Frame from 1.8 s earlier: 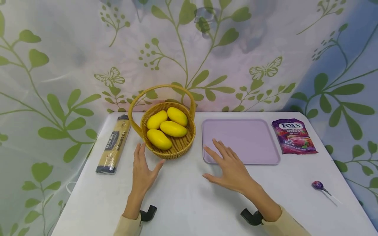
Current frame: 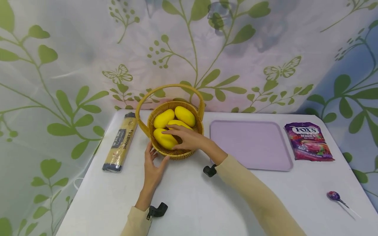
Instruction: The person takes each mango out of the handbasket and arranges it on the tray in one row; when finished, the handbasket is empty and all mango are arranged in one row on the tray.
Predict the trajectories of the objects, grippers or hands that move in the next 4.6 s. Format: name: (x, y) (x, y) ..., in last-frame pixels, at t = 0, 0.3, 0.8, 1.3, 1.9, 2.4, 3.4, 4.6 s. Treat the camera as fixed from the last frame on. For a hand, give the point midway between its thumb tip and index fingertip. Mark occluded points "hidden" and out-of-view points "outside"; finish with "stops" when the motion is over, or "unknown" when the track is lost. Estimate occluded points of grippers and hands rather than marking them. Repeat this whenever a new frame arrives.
yellow mango: (165, 139) (165, 139) (165, 140) (165, 140) (170, 135) (187, 133) (226, 138) (224, 138)
right hand: (170, 142) (167, 143) (167, 144) (166, 145) (171, 140) (190, 141) (227, 143) (224, 141)

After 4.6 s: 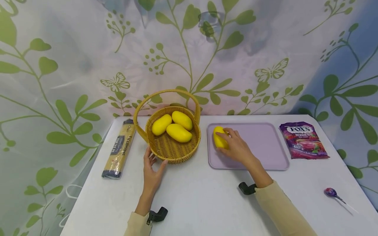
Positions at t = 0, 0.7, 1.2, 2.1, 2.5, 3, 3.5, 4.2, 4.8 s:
right hand: (220, 142) (220, 141) (212, 137) (178, 136) (177, 134) (176, 138) (176, 138) (176, 138) (178, 133)

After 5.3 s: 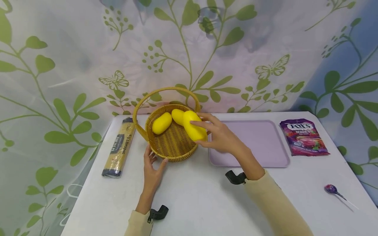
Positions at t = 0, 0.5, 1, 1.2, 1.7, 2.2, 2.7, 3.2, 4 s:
yellow mango: (194, 127) (220, 129) (235, 133) (238, 134) (239, 137) stops
right hand: (198, 134) (224, 136) (238, 137) (240, 137) (240, 140) (239, 139) (238, 140) (214, 134) (174, 130)

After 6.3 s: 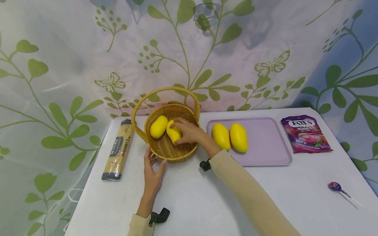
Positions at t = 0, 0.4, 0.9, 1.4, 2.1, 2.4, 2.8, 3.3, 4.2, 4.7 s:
yellow mango: (174, 132) (174, 132) (175, 130) (180, 129) (205, 129) (231, 124) (250, 126) (257, 134) stops
right hand: (174, 136) (174, 136) (175, 134) (182, 134) (209, 136) (234, 132) (253, 132) (260, 138) stops

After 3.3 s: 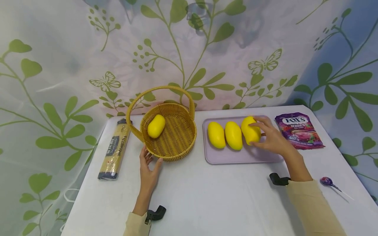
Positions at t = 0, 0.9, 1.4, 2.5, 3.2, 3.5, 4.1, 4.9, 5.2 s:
right hand: (254, 135) (251, 138) (253, 137) (226, 133) (198, 136) (186, 136) (173, 133) (160, 127) (157, 128)

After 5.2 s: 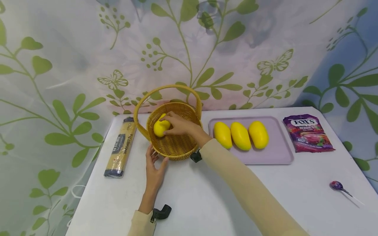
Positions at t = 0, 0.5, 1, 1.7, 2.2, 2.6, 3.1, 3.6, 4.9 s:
yellow mango: (162, 125) (162, 128) (162, 132) (164, 134) (170, 130) (177, 128) (194, 129) (228, 124) (281, 131)
right hand: (163, 127) (161, 131) (163, 136) (164, 137) (169, 133) (176, 132) (194, 134) (228, 128) (281, 130)

